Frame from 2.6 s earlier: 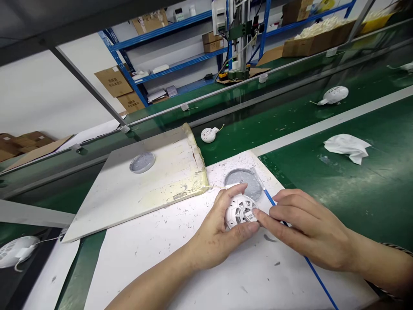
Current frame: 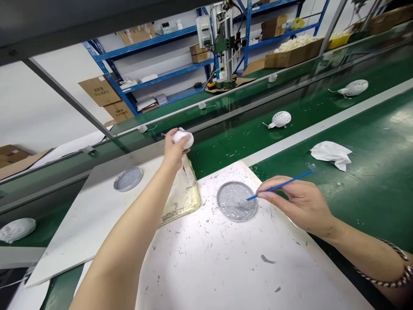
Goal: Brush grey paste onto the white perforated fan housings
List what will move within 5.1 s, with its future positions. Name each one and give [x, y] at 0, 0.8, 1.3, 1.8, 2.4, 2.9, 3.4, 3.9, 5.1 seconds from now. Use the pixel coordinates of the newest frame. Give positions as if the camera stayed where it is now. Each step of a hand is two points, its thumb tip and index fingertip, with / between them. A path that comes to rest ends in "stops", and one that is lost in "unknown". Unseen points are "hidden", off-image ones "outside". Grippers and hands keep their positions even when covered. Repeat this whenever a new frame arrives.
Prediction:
blue paint brush: [276, 188] [260, 188] [260, 180] [263, 177] [272, 192] [318, 236] [318, 209] [307, 274] [301, 235]
white perforated fan housing: [183, 139] [176, 189] [183, 196] [208, 212] [222, 223] [221, 223] [231, 244] [240, 264] [124, 182]
left hand: [195, 137]/[187, 129] [183, 185]/[176, 167] [193, 195]/[185, 172] [219, 226]/[211, 189] [233, 239]/[227, 199] [231, 239]/[227, 199] [236, 273]/[244, 219] outside/[260, 239] [135, 183]/[128, 171]
right hand: [261, 192]/[258, 194] [249, 191]/[251, 191] [257, 173]/[261, 178] [262, 171]/[264, 173] [269, 188]/[269, 189] [287, 232]/[285, 243] [289, 210]/[290, 210] [269, 252]/[256, 253] [281, 209]/[267, 209]

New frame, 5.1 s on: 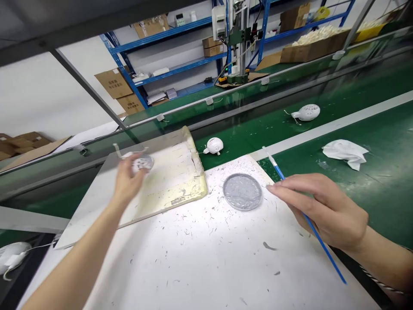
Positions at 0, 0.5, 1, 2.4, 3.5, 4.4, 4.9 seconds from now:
blue paint brush: [305, 215] [315, 173] [296, 170] [268, 171] [283, 182] [298, 190] [321, 206]
white perforated fan housing: [140, 164] [52, 202] hidden hidden hidden hidden hidden
white perforated fan housing: [215, 146] [215, 146] [215, 138] [191, 191] [225, 216] [230, 219] [234, 219]
left hand: [148, 168]/[141, 157] [170, 150]/[164, 140] [211, 152]/[215, 136] [217, 199]/[200, 174] [223, 190]/[232, 193] [241, 222]/[237, 197] [247, 229]/[240, 199]
right hand: [287, 195]/[273, 189] [279, 177]/[272, 171] [273, 175]/[271, 177] [266, 164]/[269, 170] [275, 178]/[277, 182] [276, 195]/[280, 197] [288, 209]/[284, 214]

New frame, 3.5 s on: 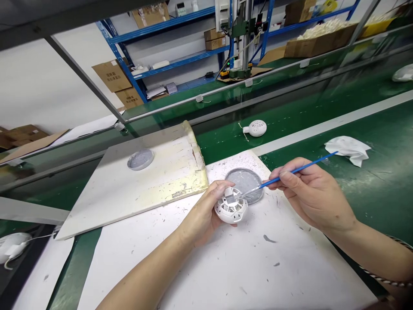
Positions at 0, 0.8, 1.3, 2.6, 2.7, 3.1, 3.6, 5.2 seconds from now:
blue paint brush: [288, 175] [304, 183] [328, 198] [318, 189] [326, 179] [287, 174] [277, 167] [286, 161]
white perforated fan housing: [231, 206] [234, 210] [238, 210] [92, 169] [85, 173] [42, 192] [42, 192] hidden
white perforated fan housing: [257, 128] [257, 128] [257, 128] [257, 128] [257, 128] [215, 141] [197, 129] [224, 200]
left hand: [226, 183]/[234, 186] [244, 214]/[239, 191] [250, 221]/[242, 192] [122, 165]/[114, 156] unknown
right hand: [279, 171]/[281, 175] [280, 187]/[284, 189] [292, 201]/[289, 206] [282, 180]/[278, 171] [283, 179]/[280, 169] [271, 180]/[266, 178] [265, 166]/[265, 168] [284, 155]/[286, 159]

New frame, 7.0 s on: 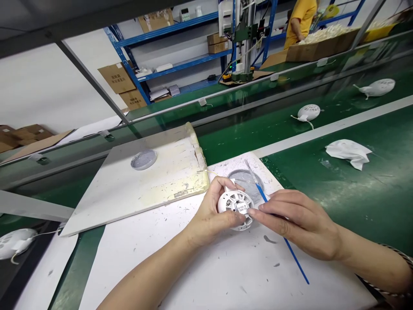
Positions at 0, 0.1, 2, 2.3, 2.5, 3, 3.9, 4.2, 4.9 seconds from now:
blue paint brush: [277, 222] [277, 222] hidden hidden hidden hidden [378, 131] [378, 135] [290, 171]
white perforated fan housing: [309, 112] [309, 112] [309, 112] [309, 112] [309, 112] [309, 112] [270, 120] [200, 109] [164, 159]
left hand: [246, 220]/[233, 192] [246, 221]/[233, 193] [87, 275]/[66, 267] outside outside [114, 308]/[83, 291] [253, 130]/[250, 127] [184, 114]/[188, 113] [144, 152]/[168, 147]

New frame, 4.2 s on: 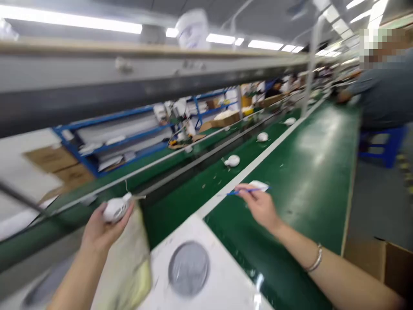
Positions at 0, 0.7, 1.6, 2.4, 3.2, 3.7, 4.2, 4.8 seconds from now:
blue paint brush: [245, 191] [205, 241] [196, 240] [205, 227] outside outside outside outside
white perforated fan housing: [116, 208] outside outside outside outside outside outside outside
left hand: [114, 203]/[121, 199] [34, 289]/[83, 258] [110, 284]/[104, 263] [150, 307]/[150, 272] [143, 286]/[165, 287] [145, 294]/outside outside/[182, 296] outside/[173, 305]
right hand: [240, 190]/[235, 190] [199, 248]/[201, 252] [193, 236]/[197, 236] [204, 220]/[207, 223] outside unknown

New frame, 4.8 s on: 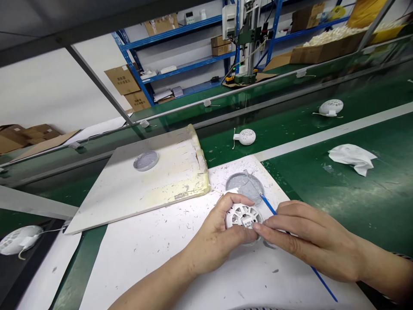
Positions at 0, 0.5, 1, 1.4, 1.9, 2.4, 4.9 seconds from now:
blue paint brush: [292, 237] [299, 191] [313, 168] [287, 187] [279, 178] [271, 172] [324, 185]
white perforated fan housing: [243, 221] [127, 160] [68, 185] hidden hidden hidden hidden
white perforated fan housing: [247, 137] [247, 137] [247, 137] [231, 138] [191, 127] [191, 141] [241, 215]
left hand: [258, 234]/[252, 207] [145, 165]/[138, 161] [192, 142]/[184, 137] [237, 146]/[227, 138] [181, 131]/[183, 130] [205, 167]/[189, 147] [241, 184]/[249, 202]
right hand: [287, 238]/[257, 231] [291, 189]/[278, 179] [292, 175]/[286, 172] [272, 191]/[269, 193] [267, 181]/[265, 181] [270, 166]/[272, 169] [318, 201]/[304, 198]

